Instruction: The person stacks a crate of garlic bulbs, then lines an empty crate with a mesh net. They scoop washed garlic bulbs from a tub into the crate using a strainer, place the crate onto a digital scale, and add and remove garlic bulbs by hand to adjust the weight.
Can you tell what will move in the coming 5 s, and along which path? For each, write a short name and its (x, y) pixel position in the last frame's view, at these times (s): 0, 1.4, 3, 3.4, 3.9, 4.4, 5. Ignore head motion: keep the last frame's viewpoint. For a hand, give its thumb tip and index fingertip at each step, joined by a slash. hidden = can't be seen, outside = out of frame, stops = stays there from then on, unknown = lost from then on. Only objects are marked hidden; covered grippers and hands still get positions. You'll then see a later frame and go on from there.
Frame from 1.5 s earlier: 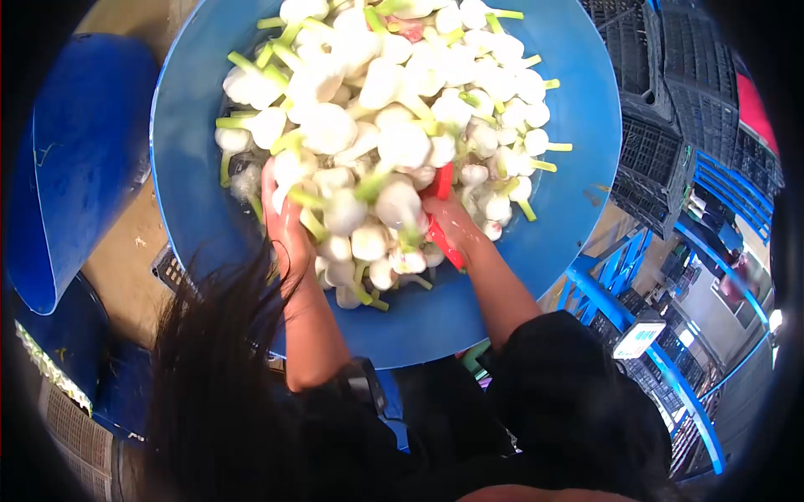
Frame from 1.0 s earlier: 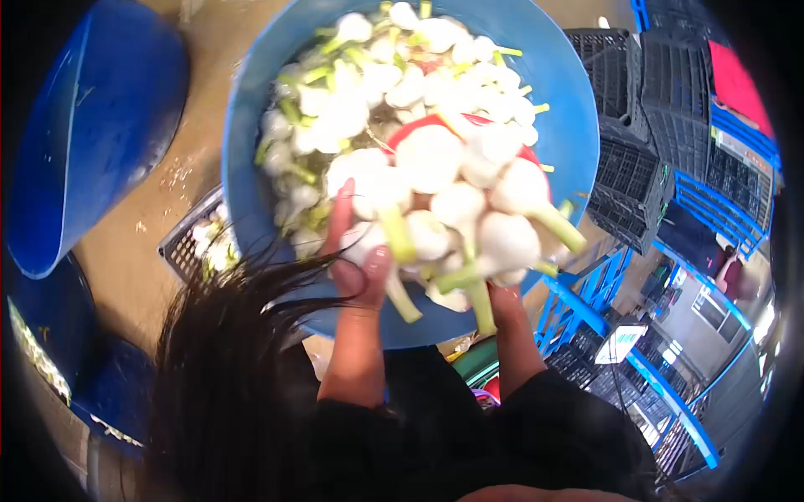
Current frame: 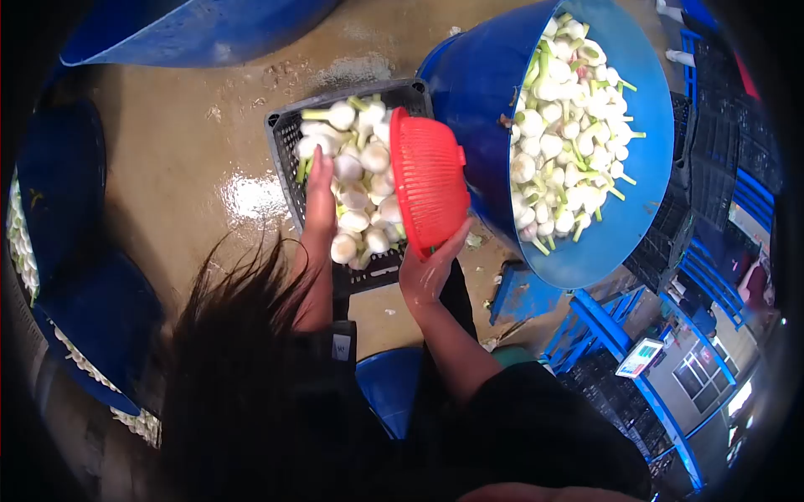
red plastic strainer: (427, 182) (539, 168) (652, 202) (640, 168) stops
black plastic crate of garlic: (352, 186) (352, 186) (352, 186) (352, 186) (366, 186) (370, 211) (524, 328)
left hand: (330, 162)/(325, 151) (562, 110)/(538, 93) (375, 214)/(359, 182) (372, 179)/(351, 149) (367, 101)/(336, 90) (351, 121)/(330, 103) (582, 312)/(567, 300)
right hand: (418, 237)/(472, 219) (577, 174)/(566, 169) (601, 267)/(611, 260) (513, 305)/(518, 292) (418, 288)/(406, 283) (461, 295)/(434, 289) (544, 385)/(529, 378)

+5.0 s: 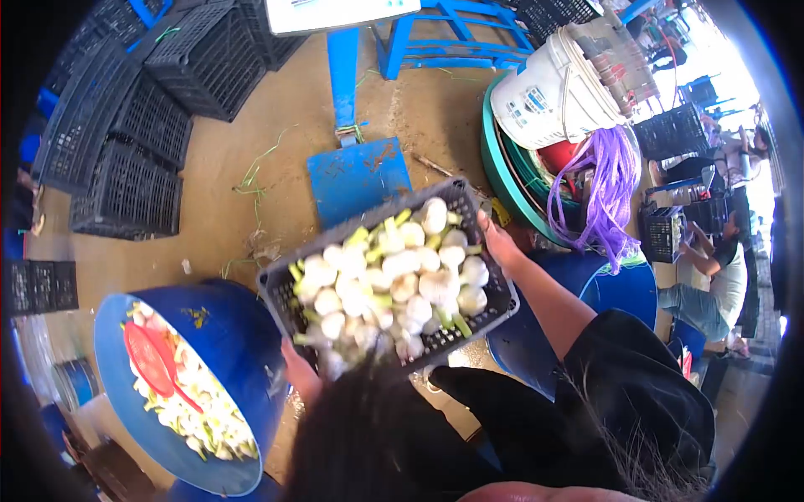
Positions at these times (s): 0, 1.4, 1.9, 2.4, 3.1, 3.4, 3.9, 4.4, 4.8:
black plastic crate of garlic: (389, 282) (361, 213) stops
handful of white garlic bulbs: hidden hidden (314, 175) (290, 211) (372, 312) (389, 311) (388, 310) (387, 306) (368, 306)
left hand: (284, 336)/(293, 338) (292, 183)/(274, 179) (338, 159)/(328, 156) (280, 196)/(284, 195) (349, 301)/(364, 297) (361, 294)/(384, 287) (358, 293)/(386, 291) (354, 293)/(383, 287) (336, 298)/(362, 279)
right hand: (478, 212)/(472, 238) (481, 166)/(477, 169) (455, 271)/(448, 270) (465, 271)/(462, 273) (373, 271)/(376, 270) (406, 246)/(407, 249) (427, 227)/(426, 222) (406, 190)/(397, 181) (382, 257)/(373, 242)

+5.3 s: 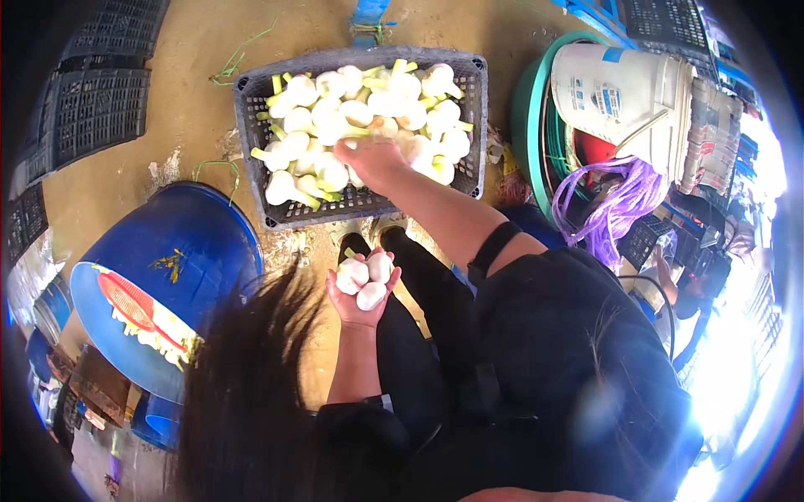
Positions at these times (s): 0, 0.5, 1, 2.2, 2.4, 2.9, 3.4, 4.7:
handful of white garlic bulbs: (362, 284) (355, 287) (376, 286) (334, 298) (338, 307) (327, 326) (316, 345) (338, 332)
small white garlic bulb: (379, 266) (374, 271) (395, 278) (350, 299) (352, 312) (340, 334) (328, 355) (348, 342)
round white garlic bulb: hidden (357, 170) (408, 250) (347, 271) (356, 283) (355, 345) (334, 329) (357, 320)
long-stemmed garlic bulb: hidden hidden hidden (309, 170) (376, 243) (377, 323) hidden hidden
left hand: (327, 266)/(360, 253) (322, 273)/(354, 258) (347, 259)/(385, 251) (301, 283)/(338, 262) (302, 286)/(347, 270) (273, 331)/(344, 314) (276, 319)/(328, 311) (310, 307)/(343, 305)
right hand: (356, 163)/(344, 143) (360, 186)/(355, 155) (413, 268)/(405, 232) (299, 181)/(306, 163) (382, 219)/(363, 228) (410, 306)/(351, 299) (437, 163)/(443, 160) (394, 126)/(389, 123)

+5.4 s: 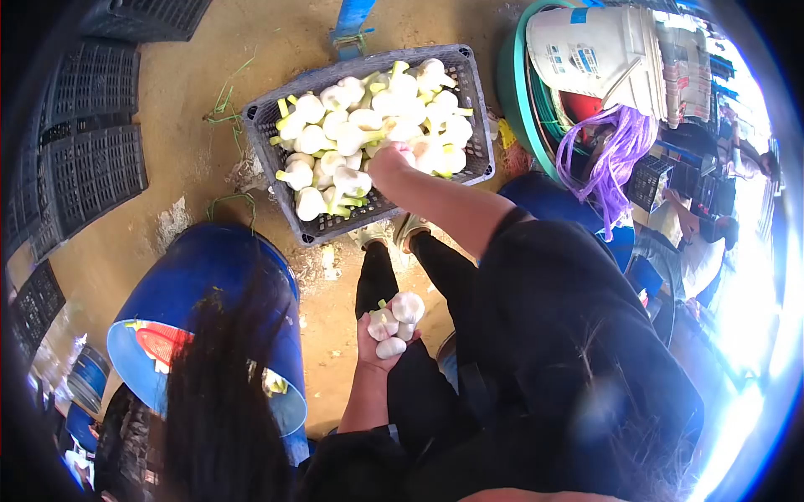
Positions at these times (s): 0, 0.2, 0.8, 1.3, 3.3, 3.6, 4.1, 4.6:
handful of white garlic bulbs: (394, 325) (393, 325) (385, 328) (384, 327) (413, 381) (434, 475) outside hidden
small white garlic bulb: (406, 331) (404, 333) (397, 332) (396, 331) hidden (441, 475) hidden hidden
round white garlic bulb: (407, 307) (406, 309) (397, 309) (395, 308) (402, 375) (419, 482) hidden hidden
bunch of green-stemmed garlic bulbs: hidden hidden (376, 174) hidden (431, 337) (418, 465) outside hidden
left hand: (361, 308)/(391, 300) (360, 311)/(390, 300) (352, 314)/(381, 301) (350, 315)/(385, 298) (390, 389)/(392, 381) (420, 479)/(413, 481) outside (425, 455)/(426, 453)
right hand: (396, 177)/(391, 164) (391, 175)/(385, 163) (341, 165)/(325, 145) (336, 158)/(323, 150) (416, 331)/(391, 334) (399, 476)/(393, 472) outside (364, 420)/(370, 410)

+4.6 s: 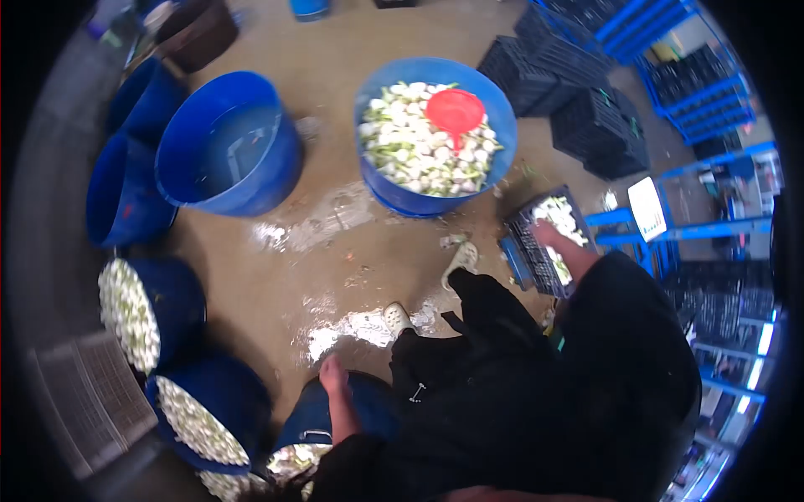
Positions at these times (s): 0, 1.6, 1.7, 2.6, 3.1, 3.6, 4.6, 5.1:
left hand: (332, 352)/(334, 353) (369, 144)/(370, 146) (455, 153)/(455, 152) (536, 153)/(530, 144) (543, 214)/(534, 199) (558, 229)/(564, 216) (565, 220)/(575, 207) (582, 257)/(587, 256)
right hand: (528, 227)/(529, 232) (508, 249)/(506, 252) (514, 267)/(512, 270) (545, 294)/(542, 296) (545, 264)/(545, 263) (565, 254)/(567, 257) (571, 289)/(567, 286) (576, 291)/(570, 299)

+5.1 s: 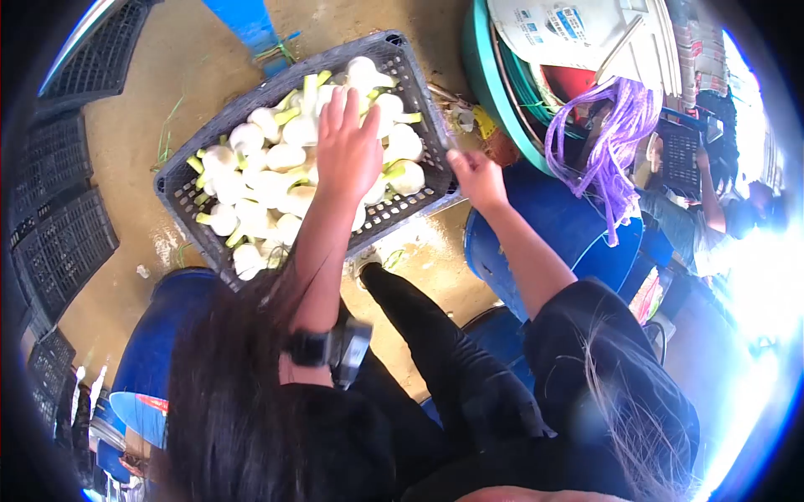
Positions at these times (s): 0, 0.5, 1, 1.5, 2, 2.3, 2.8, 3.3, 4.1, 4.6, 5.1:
thin purple mesh net: (433, 132) (456, 136) (428, 134) (428, 134) (428, 134) (428, 134) hidden hidden (411, 98) (420, 86) (412, 81)
white garlic bulb: hidden (342, 145) (232, 370) (210, 307) (196, 246) (211, 187) (331, 79) (316, 123) hidden hidden hidden
large white garlic bulb: hidden hidden hidden hidden (399, 147) (402, 144) (383, 88) (359, 76) hidden hidden hidden
left hand: (364, 134)/(367, 108) (364, 158)/(335, 121) (240, 367)/(219, 356) (221, 408)/(212, 394) (201, 232)/(176, 242) (230, 168)/(195, 175) (364, 74)/(320, 64) (298, 140)/(278, 123) (244, 285)/(253, 286) (219, 298)/(226, 297) (159, 303)/(163, 296)
right hand: (454, 152)/(463, 162) (477, 144)/(469, 163) (522, 152)/(529, 143) (474, 205)/(478, 199) (464, 220)/(467, 212) (413, 174)/(419, 154) (380, 89)/(408, 71) (364, 78)/(388, 64) (407, 53)/(406, 51) (406, 17)/(402, 16) (413, 20)/(410, 21)

